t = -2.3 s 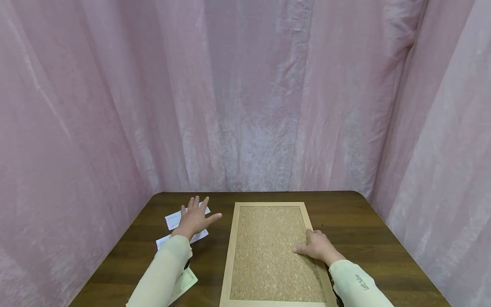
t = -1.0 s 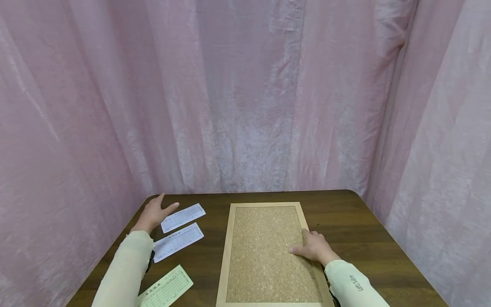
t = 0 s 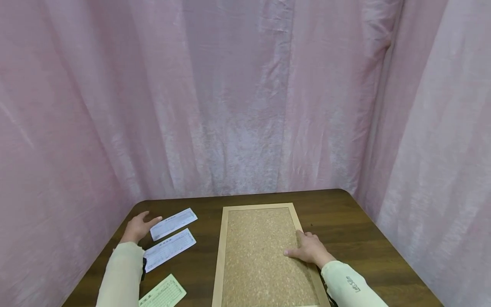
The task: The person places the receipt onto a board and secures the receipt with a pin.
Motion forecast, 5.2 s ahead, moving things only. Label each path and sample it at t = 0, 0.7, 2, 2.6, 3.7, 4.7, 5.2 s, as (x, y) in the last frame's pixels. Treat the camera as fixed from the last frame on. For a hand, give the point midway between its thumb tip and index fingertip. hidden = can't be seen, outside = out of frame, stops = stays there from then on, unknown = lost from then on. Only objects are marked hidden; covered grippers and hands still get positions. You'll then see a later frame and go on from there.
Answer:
white paper receipt: (173, 223) (173, 223) (173, 214) (174, 212) (176, 207) (173, 205) (174, 201)
left hand: (152, 214) (150, 221) (153, 229) (156, 230) (150, 221) (149, 217) (152, 211)

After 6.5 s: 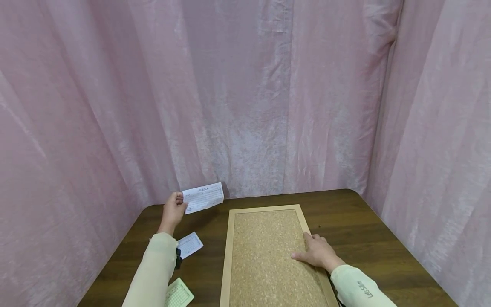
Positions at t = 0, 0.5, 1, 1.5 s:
white paper receipt: (203, 198) (218, 195) (233, 196) (247, 201)
left hand: (184, 199) (199, 196) (213, 197) (226, 200)

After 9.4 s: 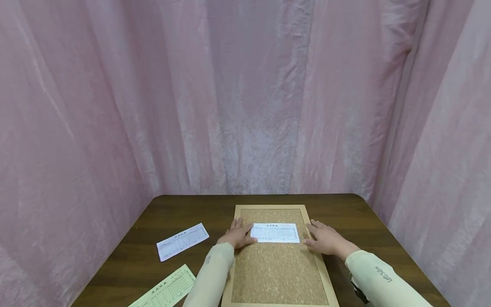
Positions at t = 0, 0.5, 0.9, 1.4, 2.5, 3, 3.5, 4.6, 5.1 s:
right hand: (302, 232) (317, 218) (325, 213) (330, 217) (331, 218) (329, 223) (325, 224) (322, 227) (321, 227)

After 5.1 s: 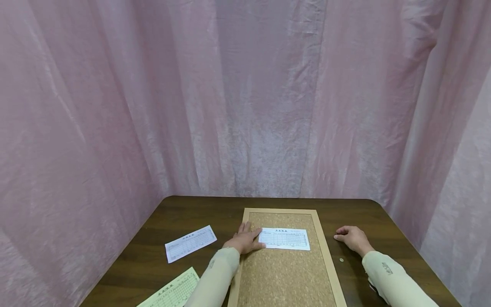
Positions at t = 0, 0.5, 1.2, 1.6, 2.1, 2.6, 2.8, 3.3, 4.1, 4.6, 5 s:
small dark pin: (335, 235) (335, 234) (335, 234) (335, 234) (334, 234) (334, 234) (335, 234) (336, 231) (337, 226) (333, 220) (327, 217)
right hand: (333, 234) (333, 233) (332, 233) (333, 233) (333, 234) (333, 234) (333, 234) (335, 232) (335, 227) (331, 219) (325, 217)

